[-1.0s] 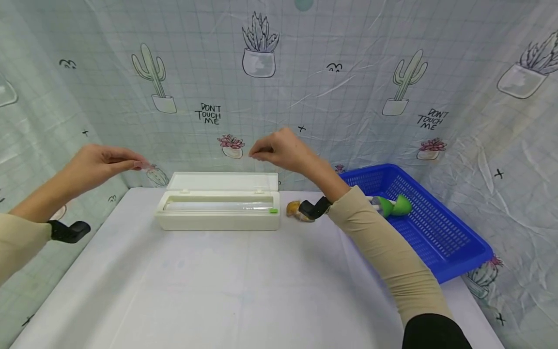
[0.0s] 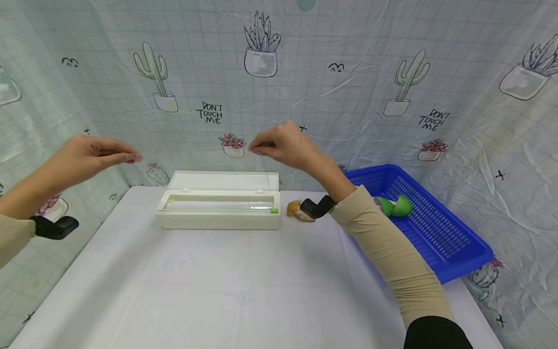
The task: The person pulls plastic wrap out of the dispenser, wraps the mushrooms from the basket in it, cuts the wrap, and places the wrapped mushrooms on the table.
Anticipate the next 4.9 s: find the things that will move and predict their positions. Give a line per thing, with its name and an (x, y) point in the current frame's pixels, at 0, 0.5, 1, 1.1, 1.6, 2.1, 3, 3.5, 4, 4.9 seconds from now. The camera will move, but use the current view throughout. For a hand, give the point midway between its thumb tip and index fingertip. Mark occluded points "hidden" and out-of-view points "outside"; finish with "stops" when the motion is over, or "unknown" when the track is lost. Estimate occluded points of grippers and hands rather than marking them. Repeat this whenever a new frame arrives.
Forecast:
clear plastic wrap sheet: (206, 174) (204, 174) (202, 174) (202, 175) (196, 178) (191, 218) (206, 260) (207, 264) (208, 265) (210, 269)
left hand: (132, 157) (127, 155) (119, 153) (117, 153) (105, 158) (90, 225) (152, 295) (151, 294) (153, 291) (158, 295)
right hand: (250, 152) (247, 150) (242, 153) (242, 154) (241, 163) (241, 235) (247, 326) (250, 322) (249, 320) (252, 324)

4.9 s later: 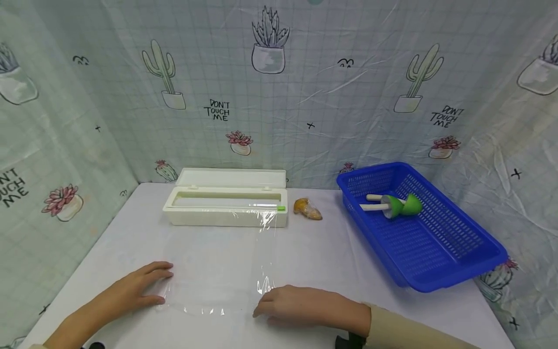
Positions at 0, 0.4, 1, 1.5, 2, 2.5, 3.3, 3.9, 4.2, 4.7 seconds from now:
right hand: (260, 322) (284, 298) (313, 246) (332, 220) (363, 187) (384, 186) (386, 202) (389, 196) (382, 194) (373, 205)

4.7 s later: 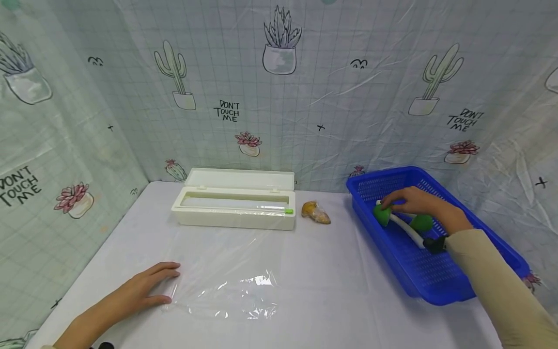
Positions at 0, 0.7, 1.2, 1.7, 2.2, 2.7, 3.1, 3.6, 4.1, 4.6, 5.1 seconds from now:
green-capped toy mushroom: (391, 218) (392, 218) (396, 204) (396, 197) (390, 198) (377, 204) (368, 204) (357, 208) (344, 216) (334, 225) (311, 238)
right hand: (384, 211) (381, 214) (387, 198) (387, 189) (380, 191) (366, 198) (357, 199) (346, 200) (332, 211) (321, 220) (298, 236)

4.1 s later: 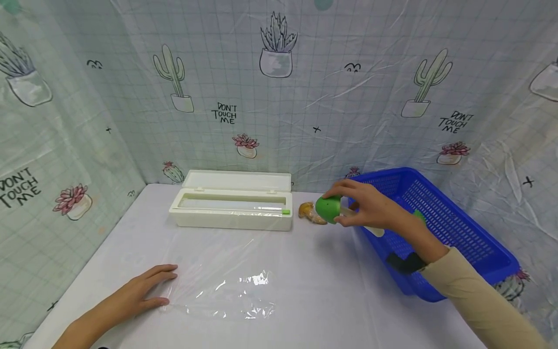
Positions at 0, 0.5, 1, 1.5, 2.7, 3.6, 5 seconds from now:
clear plastic wrap sheet: (222, 269) (222, 269) (222, 269) (222, 269) (222, 269) (227, 277) (228, 231)
green-capped toy mushroom: (338, 211) (328, 222) (307, 235) (256, 252) (215, 273) (221, 270) (222, 245)
left hand: (171, 290) (170, 291) (171, 290) (172, 290) (173, 278) (200, 275) (207, 231)
right hand: (328, 210) (317, 219) (294, 234) (246, 254) (205, 276) (211, 267) (244, 226)

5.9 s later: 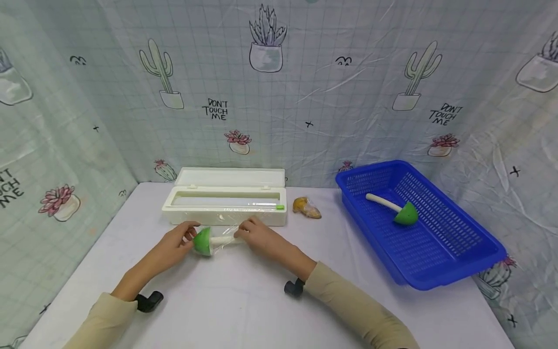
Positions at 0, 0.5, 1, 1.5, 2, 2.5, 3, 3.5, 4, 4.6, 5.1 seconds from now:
green cutter slider: (280, 207) (280, 207) (280, 207) (280, 207) (280, 206) (279, 206) (276, 207) (259, 207) (258, 208) (254, 207) (195, 206)
left hand: (194, 235) (199, 246) (211, 239) (217, 229) (205, 222) (170, 207) stops
right hand: (238, 239) (238, 246) (237, 244) (243, 243) (272, 206) (276, 209) (272, 208) (255, 209) (254, 209) (250, 207) (192, 208)

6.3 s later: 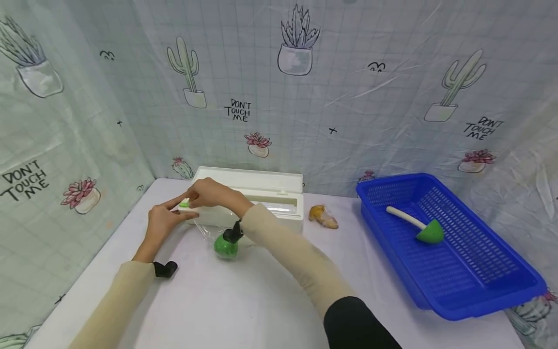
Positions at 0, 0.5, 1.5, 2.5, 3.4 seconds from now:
clear plastic wrap sheet: (214, 238) (214, 238) (239, 258) (256, 252) (260, 256)
green-capped toy mushroom: (228, 246) (228, 246) (234, 248) (243, 244) (246, 245)
left hand: (187, 203) (188, 204) (219, 252) (226, 255) (238, 238)
right hand: (185, 202) (250, 211) (235, 246) (262, 223) (252, 255)

